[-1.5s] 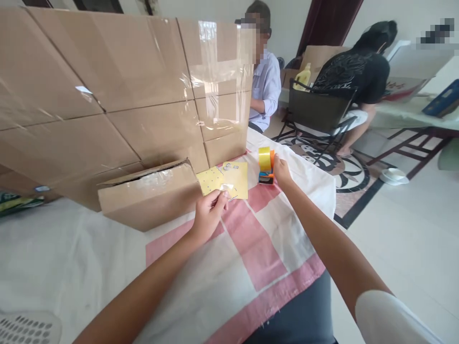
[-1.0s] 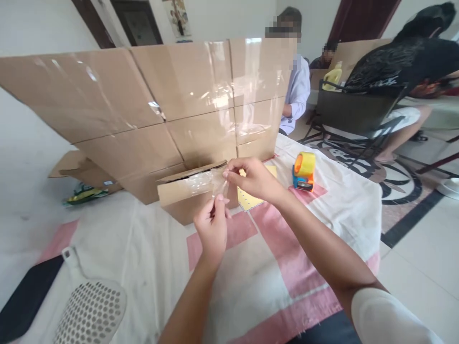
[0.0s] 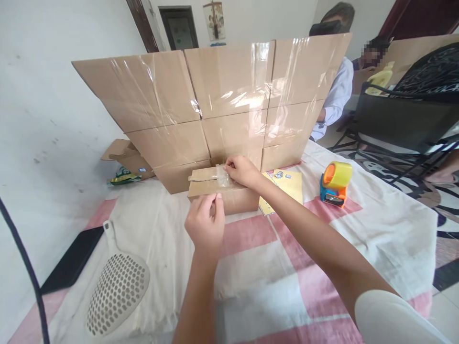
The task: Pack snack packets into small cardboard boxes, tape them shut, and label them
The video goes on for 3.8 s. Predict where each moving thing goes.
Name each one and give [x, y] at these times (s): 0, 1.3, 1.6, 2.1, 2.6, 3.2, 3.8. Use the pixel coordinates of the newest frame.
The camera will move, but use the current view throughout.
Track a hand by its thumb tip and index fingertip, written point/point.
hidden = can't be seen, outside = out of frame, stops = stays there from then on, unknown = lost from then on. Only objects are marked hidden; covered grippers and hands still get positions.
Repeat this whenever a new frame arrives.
small cardboard box: [222, 190] [213, 195] stops
strip of clear tape: [223, 179] [212, 182] stops
small blue and white sticker: hidden [281, 175] [279, 175] [275, 169] [275, 175] [325, 143] [331, 143]
dotted yellow sticker sheet: [267, 202] [267, 202] [267, 202] [262, 195] [277, 193] [264, 192] [274, 192]
left hand: [221, 197]/[224, 200] [220, 208]/[219, 194] [217, 209]/[215, 194] [214, 211]/[212, 198] [284, 172]/[281, 179] [293, 188]/[291, 191] [275, 197]/[268, 203]
right hand: [227, 169]/[227, 172] [296, 166]/[289, 171] [282, 174]/[282, 174] [278, 165]/[278, 168] [281, 170]/[282, 173] [330, 137]/[323, 150] [328, 138]/[331, 148]

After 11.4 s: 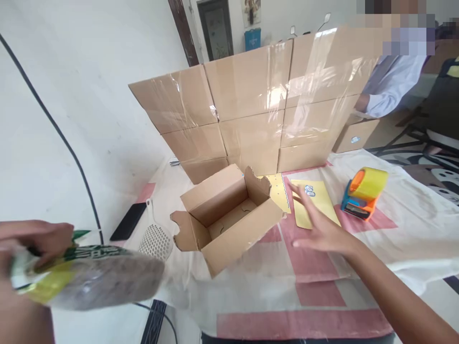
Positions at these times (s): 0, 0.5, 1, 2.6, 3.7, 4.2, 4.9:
small cardboard box: [228, 218] [205, 243] hidden [228, 228] [230, 230] [229, 228] [224, 216]
green and clear snack packet: hidden [195, 194] [218, 207] hidden [220, 223] [220, 223] hidden
right hand: [292, 241]/[297, 190] [243, 236]/[241, 184] unknown

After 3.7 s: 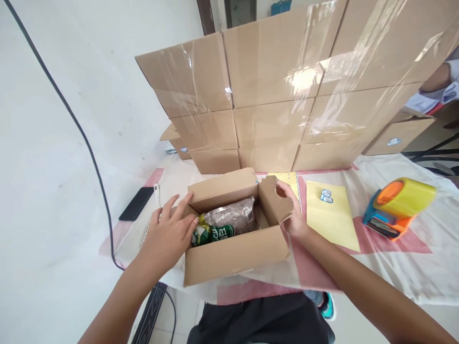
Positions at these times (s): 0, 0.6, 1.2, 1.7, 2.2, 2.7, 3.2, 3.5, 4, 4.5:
small cardboard box: [235, 231] [235, 230] [231, 216] [230, 216] [237, 206] [241, 203] [233, 201] stops
orange and blue tape dispenser with yellow roll: [397, 209] [397, 209] [397, 209] [397, 209] [397, 209] [383, 209] [347, 193] [349, 196] [339, 194] [334, 198]
left hand: [195, 219]/[194, 219] [206, 314]/[196, 232] [213, 234]/[210, 217] [223, 228]/[218, 209] [232, 215]/[229, 188] [237, 215]/[236, 191] [334, 242]/[330, 231] [327, 209]/[312, 214] [329, 217]/[323, 228] [327, 219]/[319, 231]
right hand: [287, 201]/[273, 180] [266, 209]/[260, 179] [265, 216]/[257, 187] [272, 207]/[267, 183] [442, 210]/[441, 202] [421, 196]/[394, 208] [381, 184]/[357, 196] [378, 190]/[359, 202] [362, 189]/[351, 204] [362, 182]/[351, 200]

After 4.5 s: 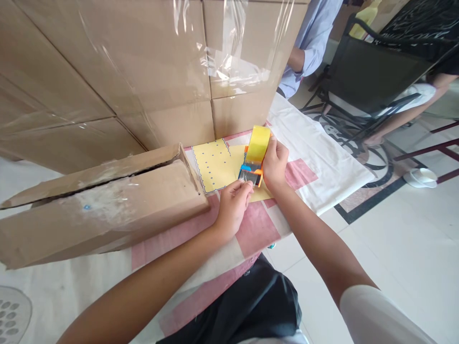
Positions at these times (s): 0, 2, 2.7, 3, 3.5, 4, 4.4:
small cardboard box: [104, 208] [104, 208] [104, 208] [104, 208] [104, 208] [118, 212] [141, 200]
orange and blue tape dispenser with yellow roll: [255, 157] [298, 165] [294, 161] stops
strip of clear tape: hidden [279, 197] [267, 213] [241, 215] [155, 234] [95, 198] [112, 182]
left hand: [254, 182]/[249, 196] [273, 210]/[254, 224] [270, 219]/[255, 235] [248, 229]/[238, 250] [176, 236]/[191, 248] [115, 234]/[101, 210] [135, 226]/[131, 202]
right hand: [275, 131]/[270, 154] [327, 151]/[313, 165] unknown

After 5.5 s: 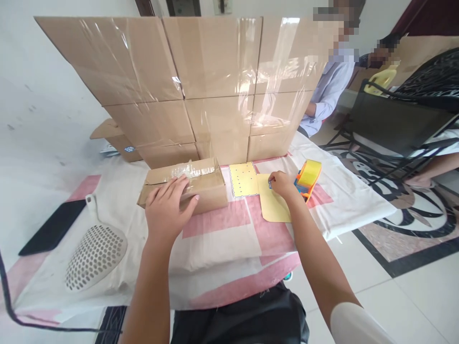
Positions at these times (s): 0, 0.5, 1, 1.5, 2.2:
small blue and white sticker: [271, 183] [263, 175] [253, 184] [251, 182] [249, 183]
left hand: [194, 195]/[192, 180] [243, 205]/[246, 203] [251, 181]/[251, 185] [250, 184]/[251, 187] [247, 183]/[247, 188]
right hand: [274, 182]/[267, 181] [266, 177]/[263, 173] [257, 181]/[254, 180] [252, 181]/[251, 187] [254, 181]/[253, 186]

